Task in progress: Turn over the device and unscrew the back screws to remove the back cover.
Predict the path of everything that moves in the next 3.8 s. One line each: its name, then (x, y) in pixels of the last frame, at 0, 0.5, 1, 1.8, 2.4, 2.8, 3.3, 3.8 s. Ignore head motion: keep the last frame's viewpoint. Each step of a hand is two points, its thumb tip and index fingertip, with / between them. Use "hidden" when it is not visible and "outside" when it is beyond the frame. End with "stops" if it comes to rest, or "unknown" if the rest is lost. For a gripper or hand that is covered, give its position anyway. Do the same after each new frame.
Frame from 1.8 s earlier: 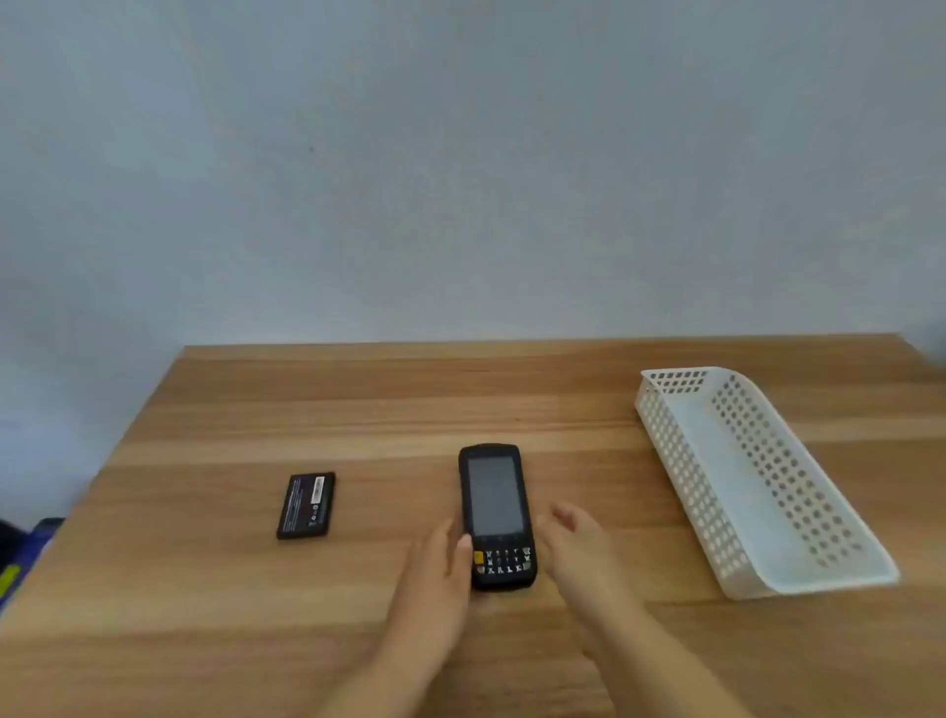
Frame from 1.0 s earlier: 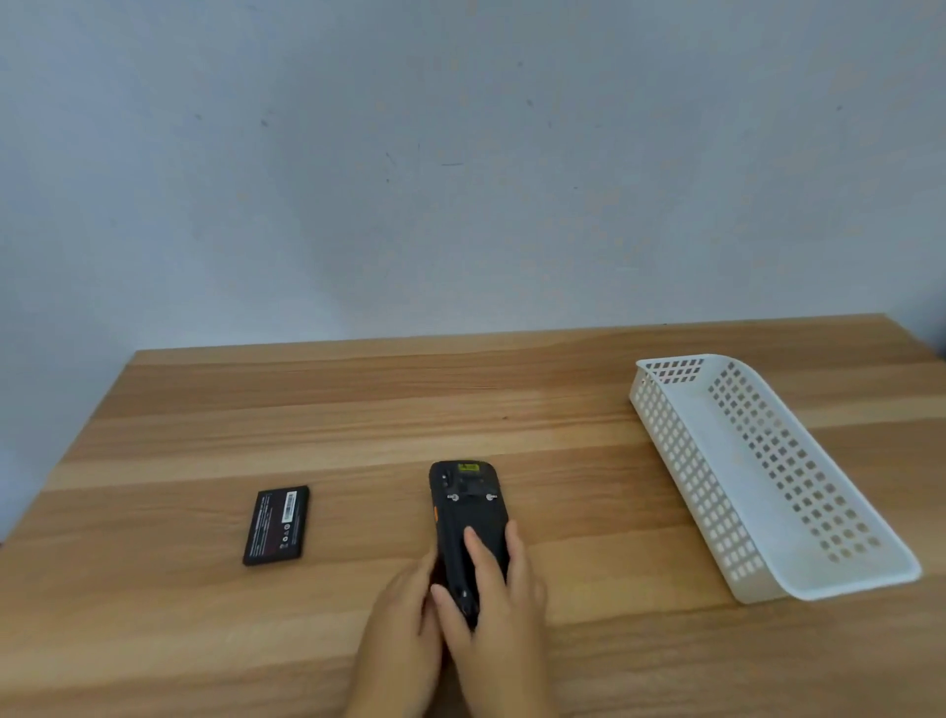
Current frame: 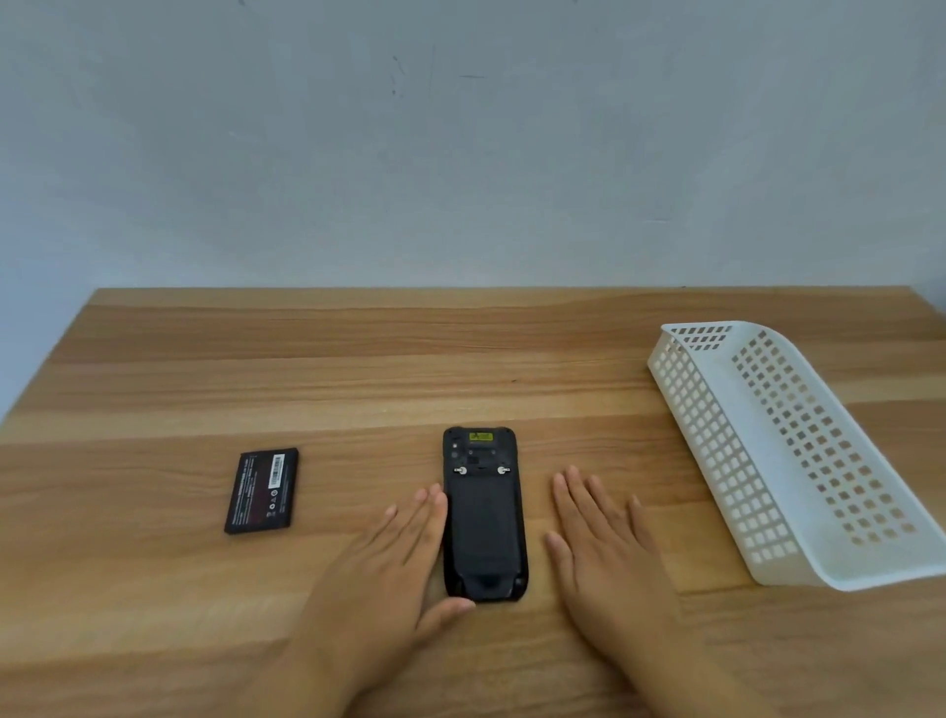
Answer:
left hand: (470, 582)/(433, 498) (476, 589)/(454, 500) stops
right hand: (566, 524)/(565, 462) (512, 480)/(505, 467) (535, 483)/(512, 462) (525, 473)/(514, 463) (455, 450)/(450, 417) (451, 448)/(453, 432) (449, 451)/(450, 424) (453, 444)/(453, 425)

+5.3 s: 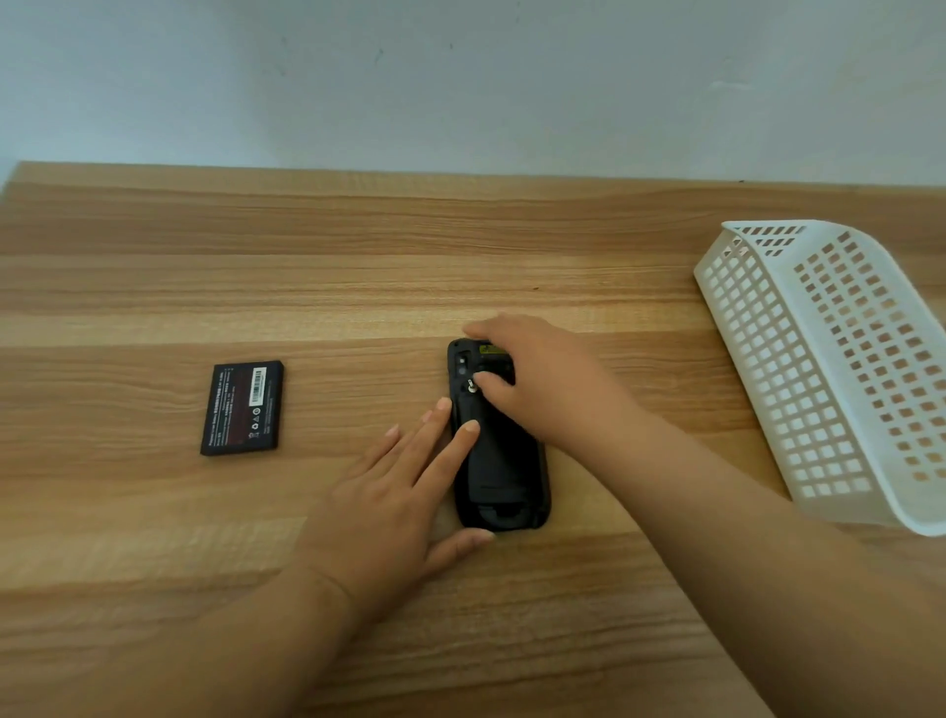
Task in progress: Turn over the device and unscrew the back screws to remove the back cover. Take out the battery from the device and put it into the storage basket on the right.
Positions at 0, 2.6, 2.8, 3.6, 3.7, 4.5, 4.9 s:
black back cover: (500, 449) hidden (688, 615) stops
black rectangular battery: hidden (499, 446) (499, 446) (493, 447) (493, 447) (940, 166) (785, 312)
left hand: (491, 509)/(461, 420) (491, 508)/(441, 410) (491, 508)/(441, 410) (492, 510)/(443, 414) (492, 510)/(443, 415) (499, 508)/(449, 416) (496, 514)/(459, 405)

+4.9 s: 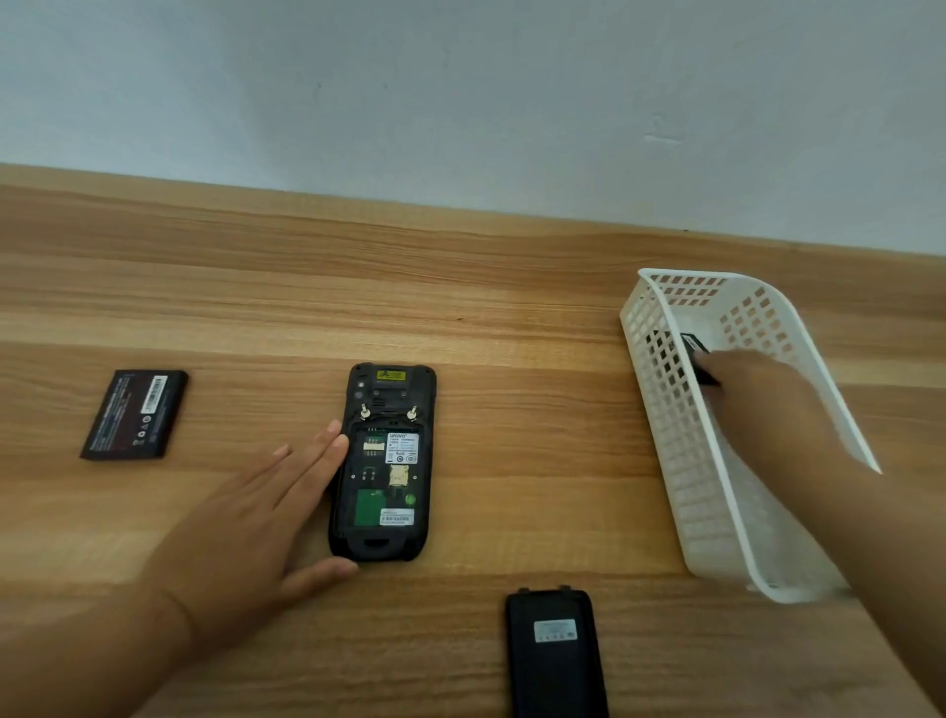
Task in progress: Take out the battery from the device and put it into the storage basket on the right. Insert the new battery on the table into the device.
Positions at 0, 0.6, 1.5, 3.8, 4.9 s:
black rectangular battery: (135, 415) (135, 415) (135, 415) (94, 289) (382, 501)
left hand: (365, 543)/(352, 429) (362, 549)/(350, 433) (366, 547)/(357, 422) (370, 556)/(359, 479) (362, 546)/(344, 442)
right hand: (712, 380)/(696, 355) (708, 390)/(683, 346) (679, 423)/(659, 361) (122, 344)/(66, 215) (358, 556)/(364, 434)

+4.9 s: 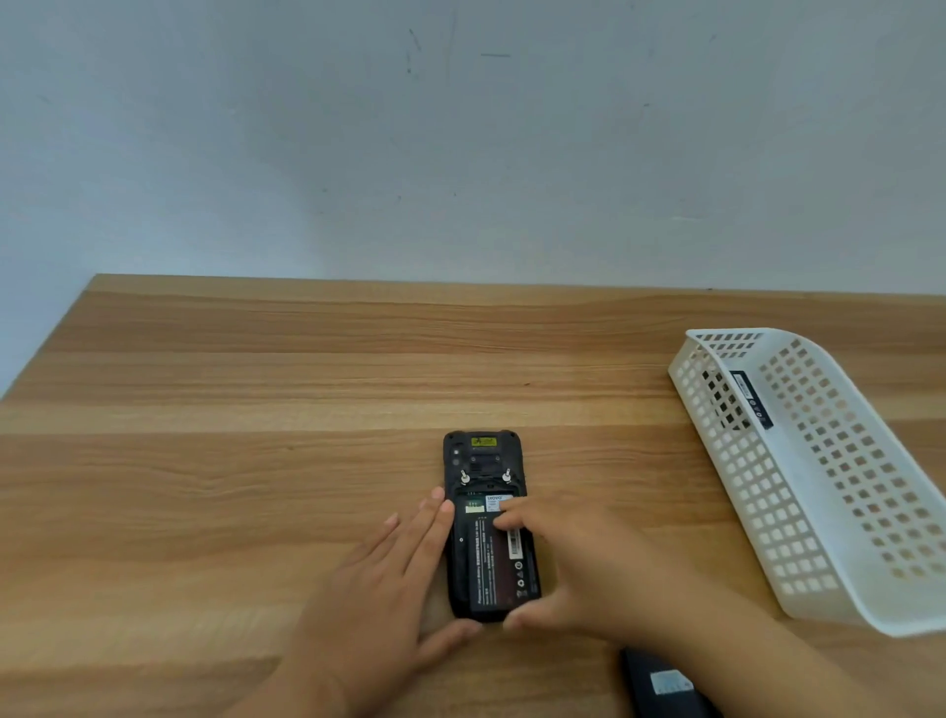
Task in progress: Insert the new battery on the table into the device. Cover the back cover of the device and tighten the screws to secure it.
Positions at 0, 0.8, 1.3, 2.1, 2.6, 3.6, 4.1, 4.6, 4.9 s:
black back cover: (668, 693) (668, 693) (668, 693) (668, 693) (668, 693) outside (656, 594) (635, 482) (620, 477)
black rectangular battery: (503, 561) (490, 530) stops
left hand: (480, 607)/(440, 507) (482, 611)/(443, 507) (481, 611)/(442, 506) (479, 615)/(465, 518) (474, 604)/(480, 551) stops
right hand: (490, 616)/(474, 498) (476, 574)/(465, 478) (486, 580)/(483, 537) (497, 556)/(503, 464) (501, 550)/(518, 481) outside/(681, 630) unknown

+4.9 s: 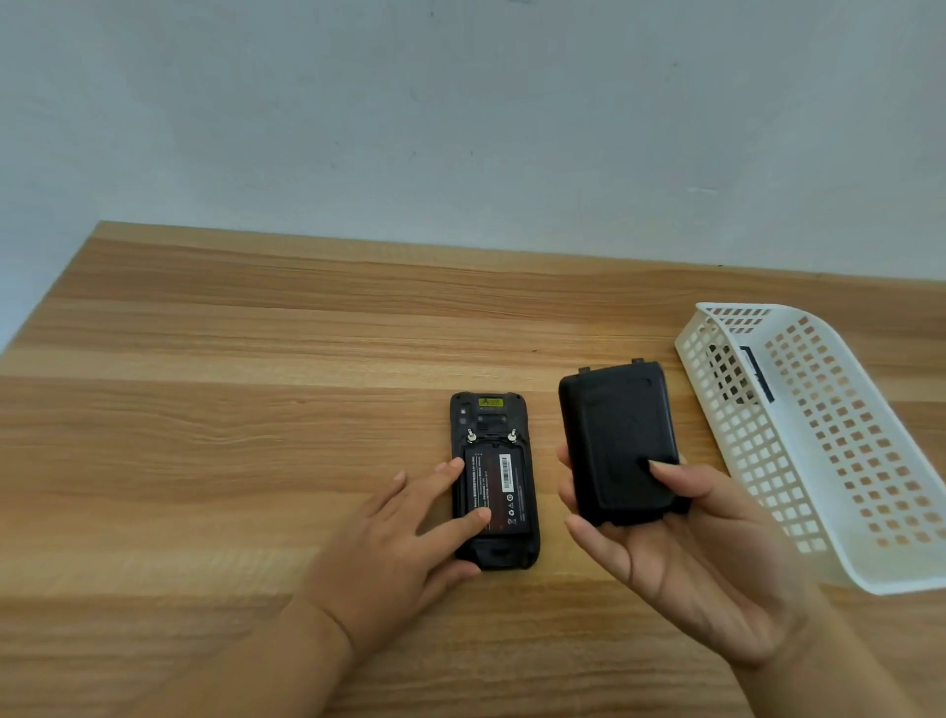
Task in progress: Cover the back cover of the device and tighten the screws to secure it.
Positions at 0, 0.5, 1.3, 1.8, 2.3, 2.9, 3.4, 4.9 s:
black back cover: (622, 443) (539, 397) (504, 484) (503, 488) stops
left hand: (478, 552)/(479, 506) (479, 553)/(479, 505) (479, 554)/(467, 459) (480, 551)/(475, 465) (478, 551)/(475, 467) (476, 549)/(478, 471) (478, 546)/(488, 485) (474, 552)/(487, 495)
right hand: (626, 464)/(585, 444) (565, 391)/(554, 359) (500, 451)/(486, 426) (505, 452)/(487, 420) (509, 465)/(503, 424) (507, 468)/(505, 430) (507, 466)/(504, 431) (504, 480)/(517, 430)

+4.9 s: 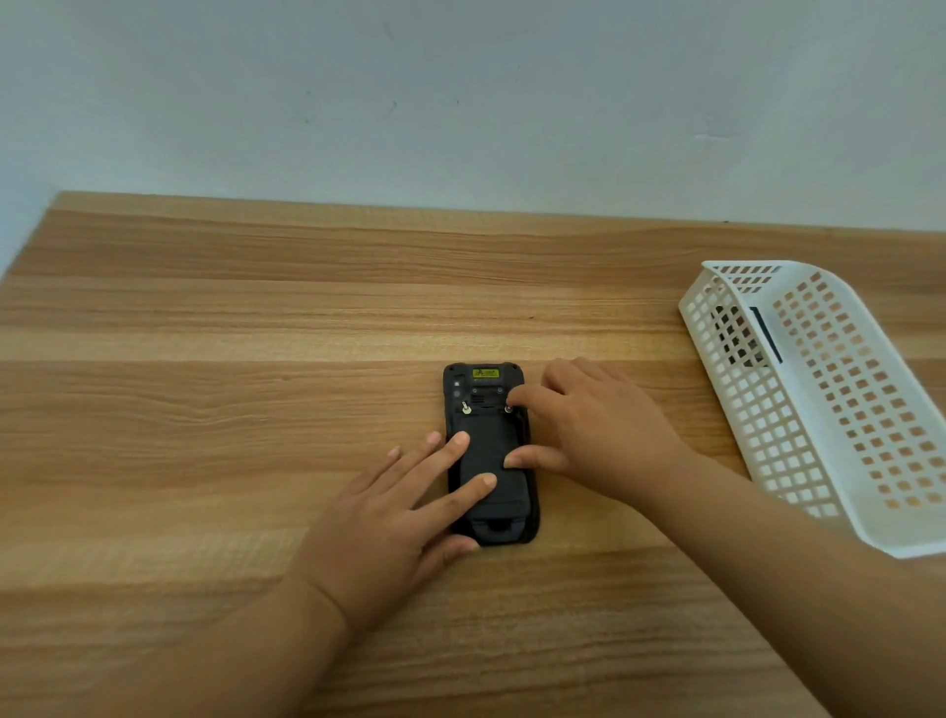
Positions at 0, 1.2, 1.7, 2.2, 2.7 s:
right hand: (501, 453)/(513, 400) (436, 422)/(449, 382) (449, 418)/(457, 387) (445, 418)/(449, 396) (506, 447)/(523, 401)

